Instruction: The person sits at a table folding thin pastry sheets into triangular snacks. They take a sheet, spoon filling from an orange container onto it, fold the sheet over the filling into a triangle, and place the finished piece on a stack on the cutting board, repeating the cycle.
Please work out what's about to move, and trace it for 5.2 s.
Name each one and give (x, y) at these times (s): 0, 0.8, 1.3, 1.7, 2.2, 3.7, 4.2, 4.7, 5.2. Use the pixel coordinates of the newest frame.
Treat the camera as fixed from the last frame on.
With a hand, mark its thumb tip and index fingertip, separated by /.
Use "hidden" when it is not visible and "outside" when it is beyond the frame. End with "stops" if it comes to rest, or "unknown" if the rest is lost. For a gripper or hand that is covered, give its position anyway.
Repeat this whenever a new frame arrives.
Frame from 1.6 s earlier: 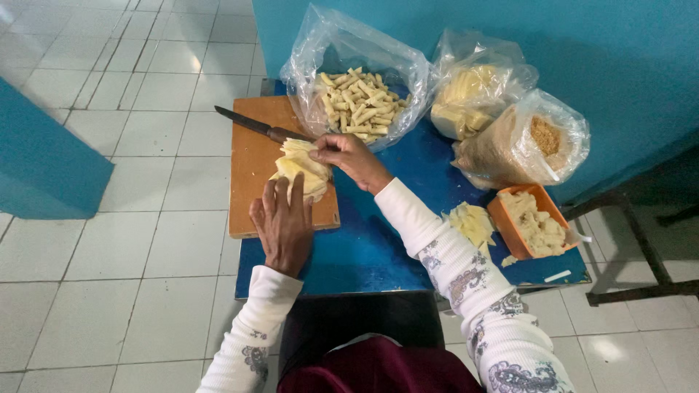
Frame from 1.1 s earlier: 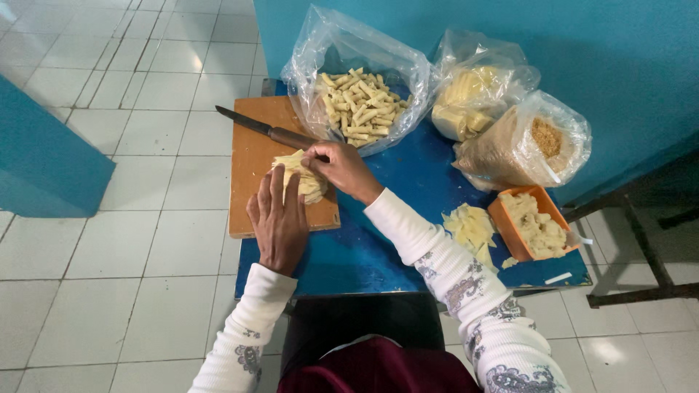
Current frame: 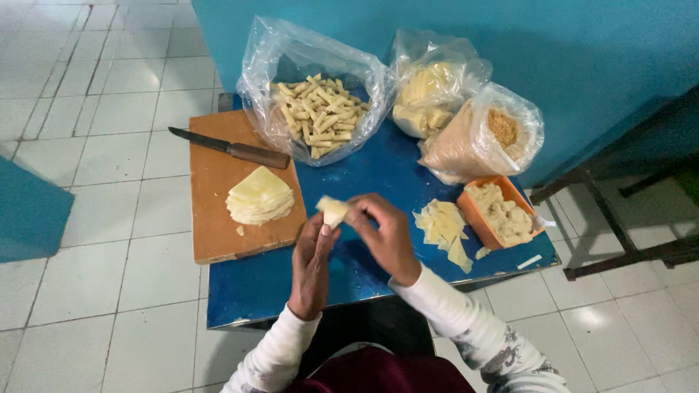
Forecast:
small stack of pastry sheets: (332, 211) (337, 228) (339, 231) (344, 231) (351, 235) (335, 246) (344, 237) (350, 246) (347, 248)
left hand: (324, 229)/(331, 215) (329, 238)/(336, 213) (345, 239)/(353, 226) (335, 241)/(339, 214) (332, 236)/(352, 215) (313, 248)/(330, 229) (317, 238)/(332, 215) (351, 249)/(331, 215) (340, 248)/(337, 236)
right hand: (350, 211)/(350, 210) (341, 249)/(348, 238) (358, 233)/(353, 238) (357, 250)/(353, 235) (362, 237)/(360, 230) (374, 204)/(374, 199) (351, 247)/(352, 237) (359, 244)/(362, 246) (399, 186)/(398, 185)

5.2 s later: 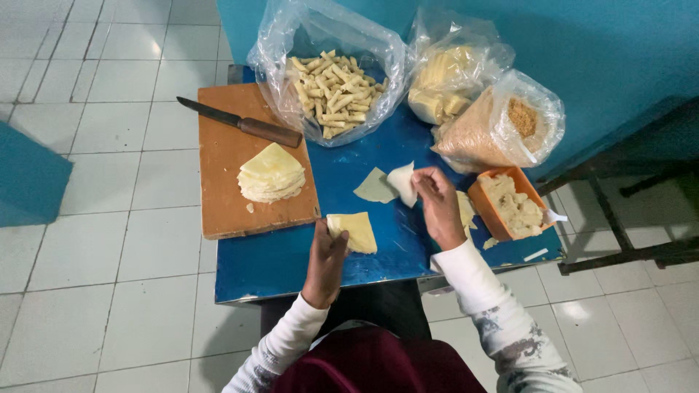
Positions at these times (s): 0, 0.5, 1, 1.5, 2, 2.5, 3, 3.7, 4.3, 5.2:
thin pastry sheet: (403, 182) (376, 190) (378, 191) (378, 191) hidden hidden hidden hidden hidden hidden
thin pastry sheet: hidden hidden (365, 217) (399, 172) (376, 197) (379, 196) (379, 196) hidden hidden hidden
thin pastry sheet: hidden hidden hidden hidden hidden hidden hidden (391, 207) (378, 200) (378, 198)
left hand: (346, 231)/(343, 219) (346, 226)/(344, 222) (357, 221)/(358, 215) (339, 225)/(339, 215) (328, 223)/(339, 218) (344, 221)/(349, 223) (351, 224)/(356, 223) (329, 225)/(336, 215) (329, 228)/(333, 223) (357, 228)/(353, 229)
right hand: (409, 172)/(407, 171) (377, 202)/(375, 197) (370, 222)/(374, 222) (403, 180)/(402, 174) (385, 210)/(378, 201) (362, 227)/(367, 219) (369, 223)/(371, 217) (410, 199)/(409, 199) (383, 222)/(378, 211) (375, 225)/(369, 230)

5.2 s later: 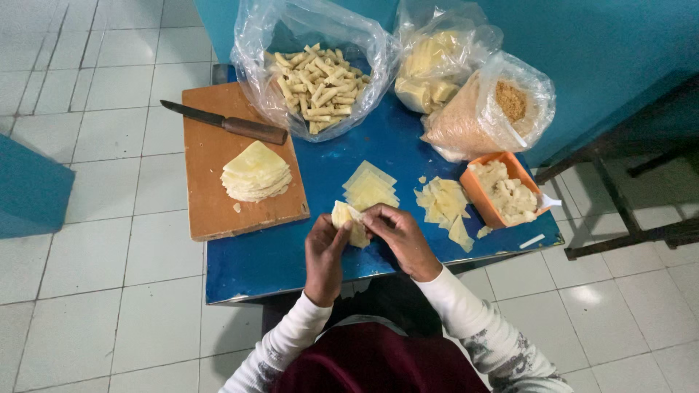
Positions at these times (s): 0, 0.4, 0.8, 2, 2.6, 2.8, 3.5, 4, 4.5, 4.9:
small stack of pastry sheets: (349, 222) (347, 224) (345, 226) (329, 227) (348, 223) (346, 226) (330, 227) (346, 217) (344, 223) (334, 227)
thin pastry sheet: hidden (367, 214) (374, 218) (373, 206) (373, 198) hidden hidden hidden hidden hidden
left hand: (350, 223)/(346, 225) (345, 223)/(345, 223) (339, 225)/(337, 217) (314, 229)/(312, 212) (340, 225)/(343, 226) (333, 225)/(339, 220) (312, 228)/(315, 228) (337, 225)/(343, 223) (331, 225)/(336, 226) (319, 228)/(324, 226)
right hand: (368, 219)/(362, 224) (386, 208)/(376, 209) (387, 209)/(384, 201) (379, 247)/(354, 234) (361, 225)/(364, 221) (381, 212)/(379, 213) (379, 228)/(376, 220) (347, 233)/(360, 218) (356, 236)/(365, 220) (394, 218)/(390, 212)

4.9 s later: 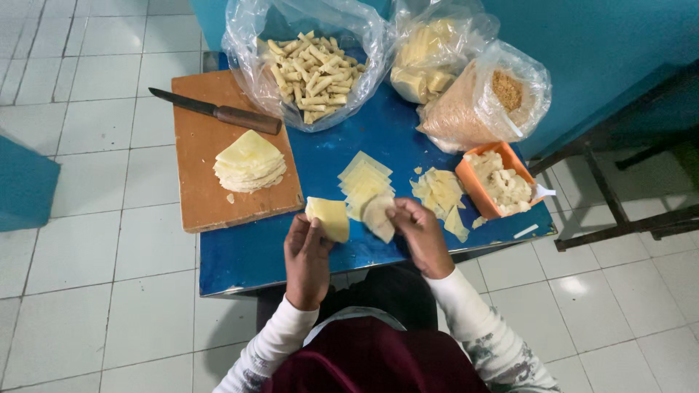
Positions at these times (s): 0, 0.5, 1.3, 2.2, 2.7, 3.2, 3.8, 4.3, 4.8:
small stack of pastry sheets: (329, 218) (324, 216) (346, 216) (323, 219) (327, 218) (346, 222) (351, 231) (317, 223) (336, 230)
thin pastry sheet: (378, 217) (367, 205) hidden hidden hidden hidden hidden hidden hidden
thin pastry sheet: hidden hidden hidden (397, 190) (370, 216) hidden hidden hidden hidden
left hand: (314, 220)/(319, 217) (311, 219)/(314, 218) (338, 221)/(345, 221) (305, 221)/(306, 225) (314, 223)/(312, 225) (341, 227)/(337, 230) (343, 228)/(331, 226) (306, 224)/(296, 215) (316, 223)/(313, 222)
right hand: (389, 209)/(385, 203) (372, 222)/(370, 216) (353, 220)/(356, 213) (402, 199)/(402, 195) (371, 240)/(369, 226) (362, 225)/(360, 225) (380, 219)/(374, 216) (380, 229)/(377, 220) (371, 243)/(370, 227)

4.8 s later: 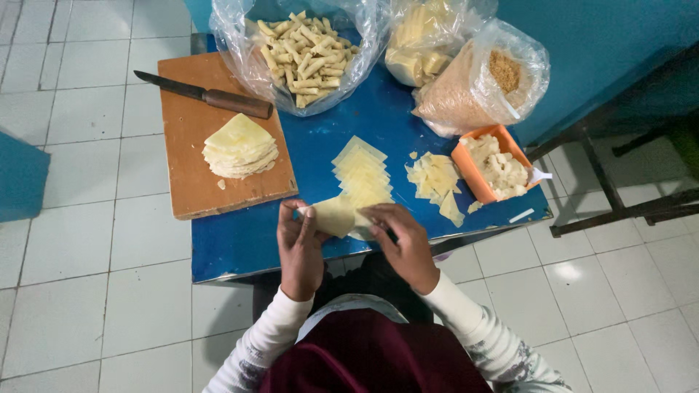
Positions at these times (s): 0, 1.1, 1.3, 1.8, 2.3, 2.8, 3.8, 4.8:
small stack of pastry sheets: (331, 216) (352, 215) (349, 213) (308, 210) (328, 218) (372, 235) stops
left hand: (310, 209)/(307, 208) (337, 214)/(339, 199) (334, 214)/(334, 198) (302, 217)/(294, 191) (322, 225)/(316, 199) (361, 231)/(354, 202) (376, 260)/(378, 232) (374, 261)/(377, 232)
right hand: (367, 229)/(365, 213) (360, 214)/(359, 215) (380, 207)/(379, 207) (376, 233)/(371, 221) (396, 214)/(382, 207) (386, 228)/(389, 223) (457, 162)/(468, 146) (487, 211)/(507, 194)

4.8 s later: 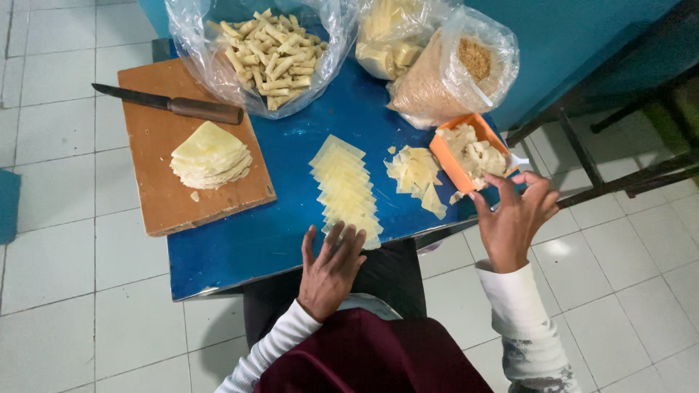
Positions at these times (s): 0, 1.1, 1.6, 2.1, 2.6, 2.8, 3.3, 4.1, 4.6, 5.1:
left hand: (363, 259)/(363, 230) (355, 256)/(347, 227) (359, 253)/(348, 232) (366, 260)/(349, 233) (351, 237)/(338, 202) (352, 237)/(338, 202) (351, 226)/(338, 211) (355, 231)/(337, 209) stops
right hand: (471, 199)/(489, 181) (387, 223)/(356, 203) (392, 217)/(349, 211) (399, 198)/(357, 179) (383, 203)/(349, 180) (391, 196)/(351, 179) (384, 185)/(341, 165) (376, 169)/(332, 153) (374, 164)/(330, 149) (365, 152)/(322, 135)

